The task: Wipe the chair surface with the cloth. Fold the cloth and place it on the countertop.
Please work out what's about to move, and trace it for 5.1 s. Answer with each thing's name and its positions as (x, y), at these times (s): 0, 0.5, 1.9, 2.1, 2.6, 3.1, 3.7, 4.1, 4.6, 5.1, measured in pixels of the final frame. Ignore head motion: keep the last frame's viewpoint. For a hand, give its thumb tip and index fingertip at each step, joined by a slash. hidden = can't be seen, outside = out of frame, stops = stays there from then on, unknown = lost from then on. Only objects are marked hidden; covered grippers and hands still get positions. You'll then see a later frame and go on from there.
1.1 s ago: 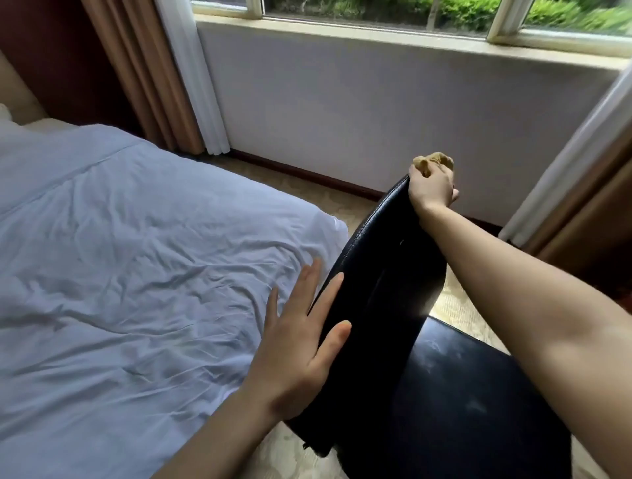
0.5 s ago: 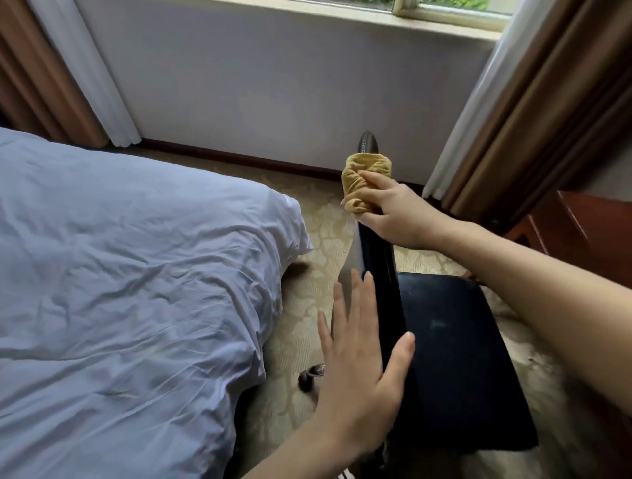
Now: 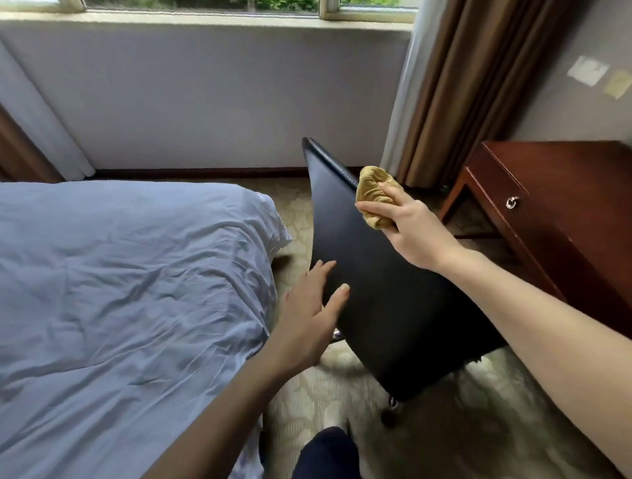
yellow cloth: (376, 196) (405, 222) (358, 159) (395, 198) hidden hidden hidden hidden hidden hidden
black swivel office chair: (400, 296) (374, 288) (381, 301) (381, 301) (381, 301) hidden hidden hidden hidden hidden
left hand: (345, 282)/(337, 253) (368, 235)/(362, 196) (354, 137)/(347, 164) (422, 144)/(422, 149) unknown
right hand: (376, 223)/(357, 202) (408, 251)/(386, 222) (343, 151)/(340, 162) (402, 156)/(392, 163) unknown

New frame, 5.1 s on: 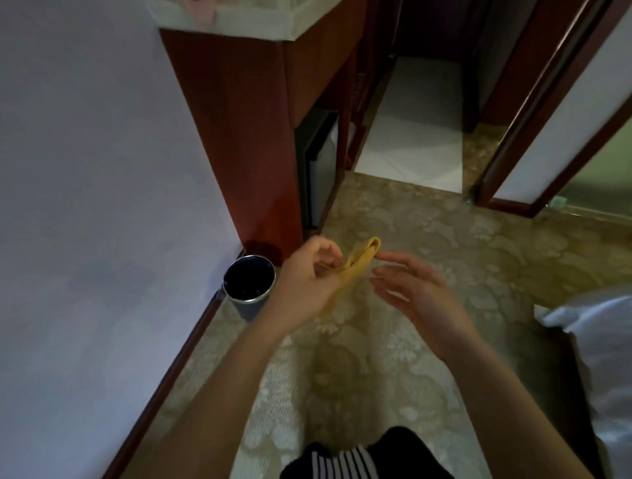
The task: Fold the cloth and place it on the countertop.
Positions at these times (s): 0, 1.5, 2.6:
yellow cloth: (353, 269) outside outside
left hand: (351, 268)/(346, 254) outside outside
right hand: (377, 270)/(372, 253) (294, 2)/outside outside

